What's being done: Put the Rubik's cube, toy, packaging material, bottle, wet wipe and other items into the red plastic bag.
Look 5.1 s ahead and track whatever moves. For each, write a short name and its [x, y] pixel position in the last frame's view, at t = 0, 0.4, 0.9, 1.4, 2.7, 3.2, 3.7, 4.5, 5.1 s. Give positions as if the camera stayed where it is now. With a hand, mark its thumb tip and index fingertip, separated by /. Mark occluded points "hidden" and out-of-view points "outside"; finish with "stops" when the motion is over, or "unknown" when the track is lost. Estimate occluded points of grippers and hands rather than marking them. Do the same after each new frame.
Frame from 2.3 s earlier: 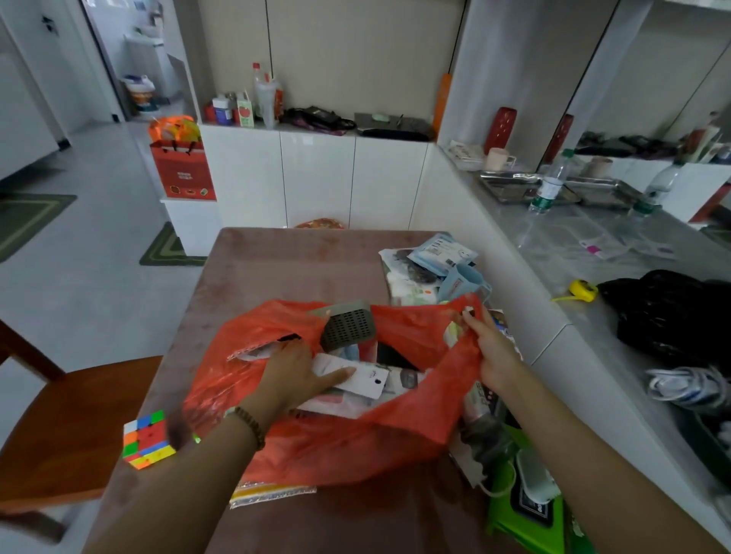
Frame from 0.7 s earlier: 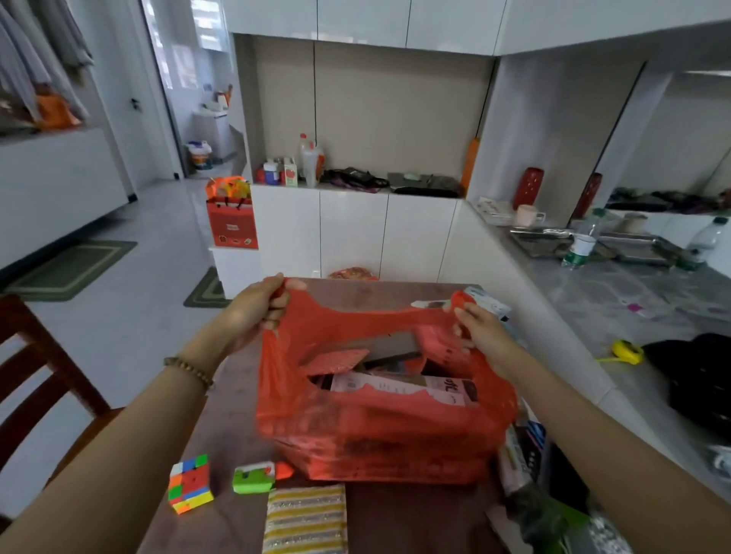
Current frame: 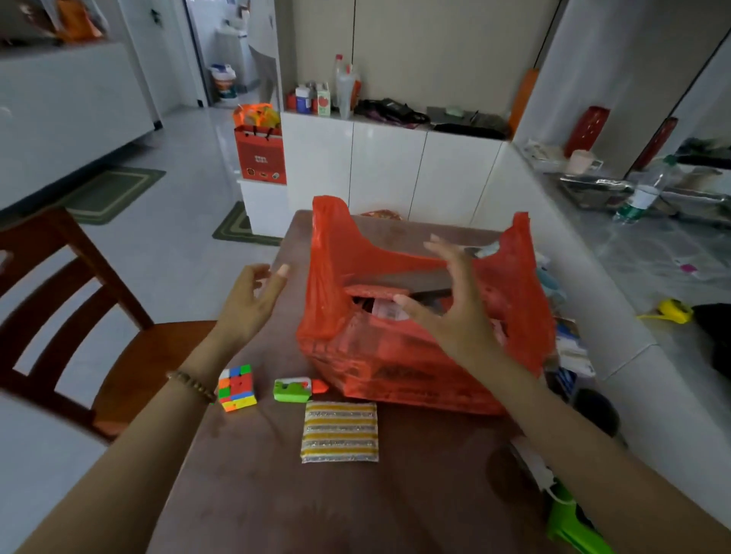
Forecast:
Rubik's cube: [236, 387] [236, 383] [241, 395] [284, 407] [448, 300] stops
small green and orange toy: [297, 390] [293, 387] [292, 380] [334, 391] hidden [476, 311] [476, 311] hidden hidden
yellow and silver striped sponge: [340, 432] [340, 432] [340, 432] [340, 432] [340, 432] [343, 436] [390, 380] [476, 296] [476, 296]
clear tub of cotton swabs: [616, 489] [616, 489] [616, 489] [616, 489] [616, 489] [616, 489] [616, 489] [616, 489] [645, 486]
left hand: [286, 269]/[271, 265] [255, 391]/[222, 357] [253, 405]/[238, 375] [294, 411]/[280, 393] [454, 295]/[444, 273] [330, 419]/[309, 414] [368, 382]/[376, 374] [548, 357]/[540, 357] [651, 525]/[642, 447]
right hand: [397, 296]/[423, 247] [293, 397]/[301, 373] [280, 393]/[292, 369] [316, 403]/[333, 372] [477, 289]/[461, 286] [383, 418]/[381, 411] [404, 385]/[399, 373] [624, 369]/[610, 362] outside/[702, 540]

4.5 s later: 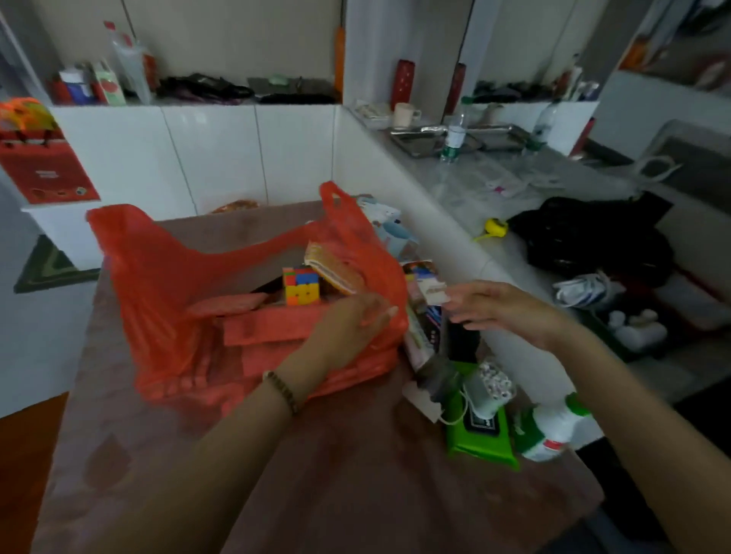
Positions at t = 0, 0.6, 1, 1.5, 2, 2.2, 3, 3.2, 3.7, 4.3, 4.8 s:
red plastic bag: [251, 320] [251, 320] [251, 320] [251, 320] [251, 320] [251, 320] [257, 326] [260, 324] [258, 315] [272, 325] [279, 325]
clear tub of cotton swabs: [489, 388] [490, 383] [497, 382] [501, 368] [468, 304] [424, 277] [239, 282] [210, 281] stops
white bottle with green label and cap: [548, 428] [543, 426] [542, 422] [557, 393] [539, 319] [500, 294] [270, 252] [246, 258] [221, 269] [242, 301] [257, 294]
left hand: [393, 311]/[389, 312] [509, 409]/[491, 349] [511, 407]/[488, 345] [524, 400]/[513, 349] [499, 336]/[498, 280] [454, 319]/[448, 238] [103, 222]/[125, 233] [91, 224]/[122, 214] [82, 224]/[105, 204] [132, 257]/[147, 233] [190, 238]/[139, 205]
right hand: [454, 297]/[444, 294] [550, 446]/[542, 400] [532, 442]/[540, 411] [589, 377]/[539, 372] [553, 296]/[495, 303] [509, 265]/[451, 269] [264, 235]/[249, 244] [233, 249]/[231, 256] [212, 295]/[217, 264] [235, 301]/[245, 280] [334, 242]/[320, 257]

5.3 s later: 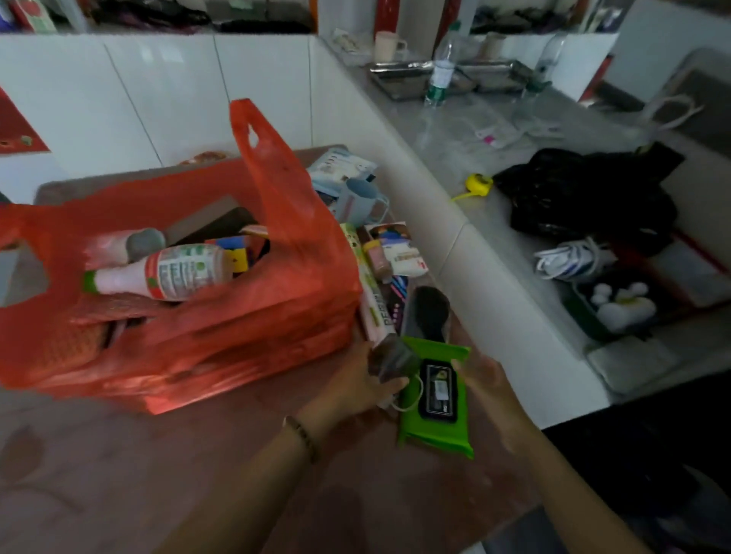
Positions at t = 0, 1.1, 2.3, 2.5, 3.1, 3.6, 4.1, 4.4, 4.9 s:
red plastic bag: [194, 314] [194, 314] [199, 308] [204, 307] [230, 305] [215, 314] stops
green wet wipes pack: [436, 394] [325, 263] [136, 177] [96, 241] [106, 317] stops
translucent brown cup with tag: [393, 361] [240, 243] hidden hidden hidden hidden hidden hidden hidden
black eye mask in clear wrapper: [428, 313] [428, 313] [428, 313] [428, 313] [428, 313] [428, 313] [424, 329] [423, 329] [449, 318]
slim black pack with pink and blue print: [397, 300] [397, 300] [397, 300] [397, 300] [397, 300] [397, 300] [397, 300] [397, 300] [417, 304]
left hand: [404, 386]/[389, 369] [239, 225]/[245, 247] outside outside outside [200, 232]/[158, 192] [398, 318]/[373, 312] [388, 307]/[354, 306] [391, 321]/[369, 317]
right hand: [451, 357]/[456, 351] [328, 237]/[294, 233] [81, 171]/[93, 162] [34, 242]/[46, 228] [73, 205]/[76, 214] [351, 213]/[344, 211] [419, 320]/[427, 321] [421, 315]/[432, 314] [440, 300]/[440, 305]

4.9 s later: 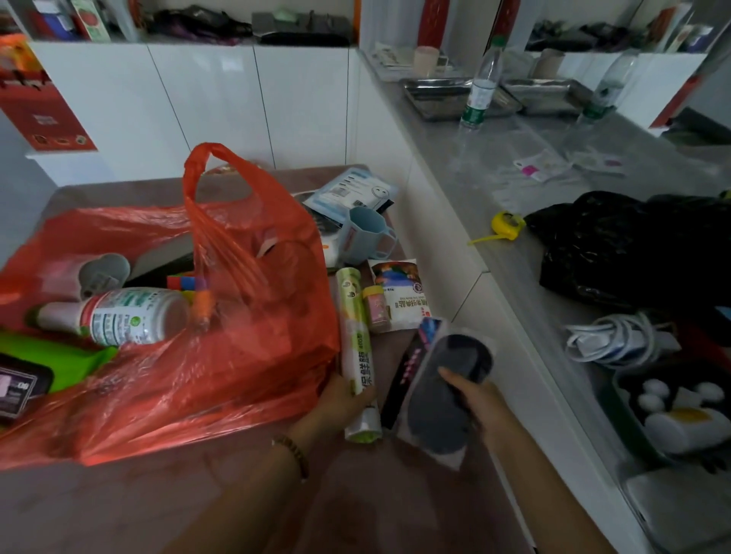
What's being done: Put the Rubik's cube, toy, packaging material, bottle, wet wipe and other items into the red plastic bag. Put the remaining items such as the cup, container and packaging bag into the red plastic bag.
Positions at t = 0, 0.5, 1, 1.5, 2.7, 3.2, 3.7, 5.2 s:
red plastic bag: [188, 348] [188, 348] [188, 348] [181, 367] [200, 361] [209, 361] [227, 349] [236, 350]
black eye mask in clear wrapper: [448, 393] [375, 377] [188, 364] [84, 259] [128, 296] [54, 334] [61, 341] hidden
slim black pack with pink and blue print: [409, 371] [333, 337] [75, 326] outside outside outside outside hidden
white and green plastic wrap roll: [356, 354] [353, 380] [148, 450] [59, 326] hidden [93, 284] stops
left hand: [375, 387]/[354, 375] [327, 421]/[345, 403] outside outside outside outside outside outside
right hand: [437, 371]/[439, 373] [373, 356]/[349, 341] [140, 335]/[167, 318] [89, 235]/[71, 259] [102, 298]/[116, 282] [21, 350]/[69, 325] [126, 188]/[154, 213] [182, 207]/[169, 250]

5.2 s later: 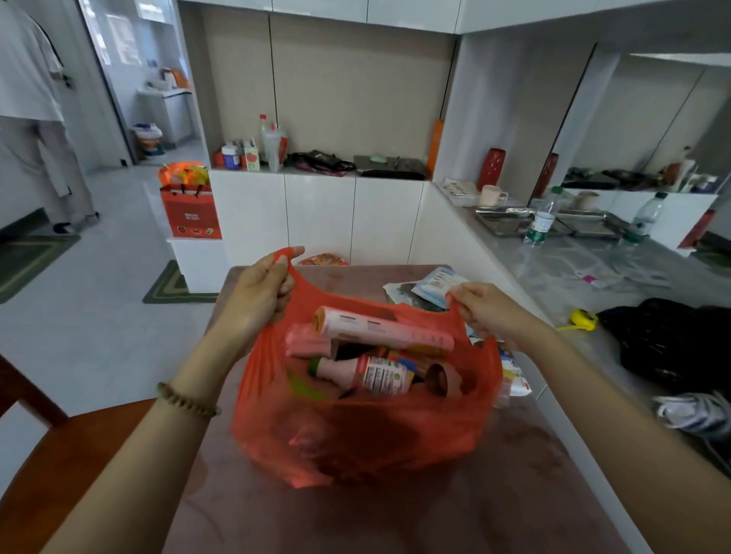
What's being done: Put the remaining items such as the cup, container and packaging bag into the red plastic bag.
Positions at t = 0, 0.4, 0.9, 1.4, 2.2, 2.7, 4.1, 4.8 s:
red plastic bag: [365, 400] [360, 402] [367, 425] [367, 425] [367, 425] [367, 425] [367, 425] [360, 424]
light blue mug: [471, 311] [471, 311] [471, 311] [479, 308] [486, 290] [453, 324] [293, 418] [367, 401]
toothpick jar with yellow lid: [500, 386] [500, 386] [500, 386] [500, 386] [532, 282] [497, 290] [379, 440] [395, 469]
left hand: [285, 256]/[305, 247] [306, 288]/[267, 296] [416, 266]/[386, 252] [488, 314]/[463, 290] [497, 281]/[479, 267] [448, 287]/[436, 288] [308, 406]/[297, 395] [385, 389]/[359, 368]
right hand: [453, 286]/[449, 307] [469, 310]/[464, 323] [492, 300]/[486, 302] [496, 344]/[508, 347] [542, 273]/[518, 275] [511, 275]/[473, 274] [376, 446]/[397, 421] [452, 375]/[452, 380]

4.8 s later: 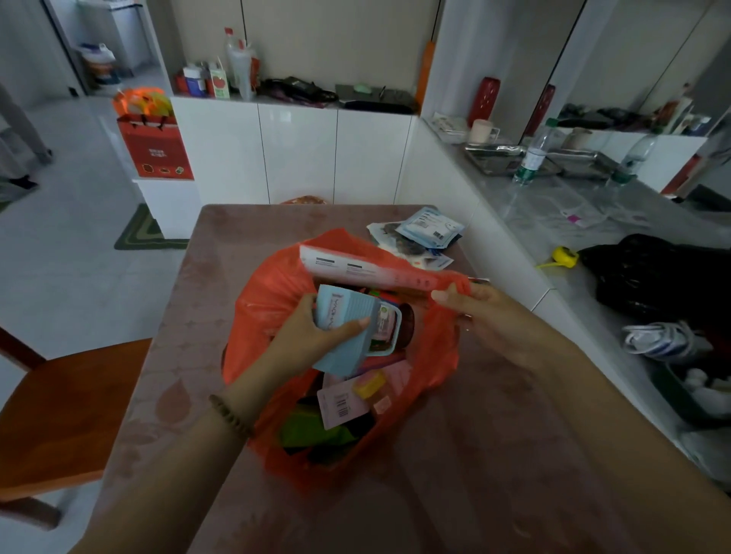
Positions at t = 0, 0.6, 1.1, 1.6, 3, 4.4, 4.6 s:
red plastic bag: [343, 360] [327, 358] [326, 367] [326, 367] [326, 367] [339, 381] [346, 373]
light blue mug: [346, 329] [405, 368] stops
white salt packet with colorful picture: [478, 306] [478, 306] [478, 306] [476, 303] [357, 253] [366, 260] [363, 290]
silver scouring pad: [328, 249] [328, 249] [328, 249] [328, 249] [317, 252] [333, 241] [323, 286]
left hand: [364, 317]/[337, 298] [420, 307]/[406, 303] [432, 187]/[429, 199] [423, 216]/[400, 232] [319, 252]/[301, 246] [341, 406]/[321, 367] [278, 340]/[280, 354]
right hand: [432, 298]/[432, 305] [451, 283]/[455, 303] [496, 234]/[483, 275] [462, 294]/[480, 298] [356, 242]/[356, 245] [354, 238]/[350, 244] [345, 271]/[346, 279]

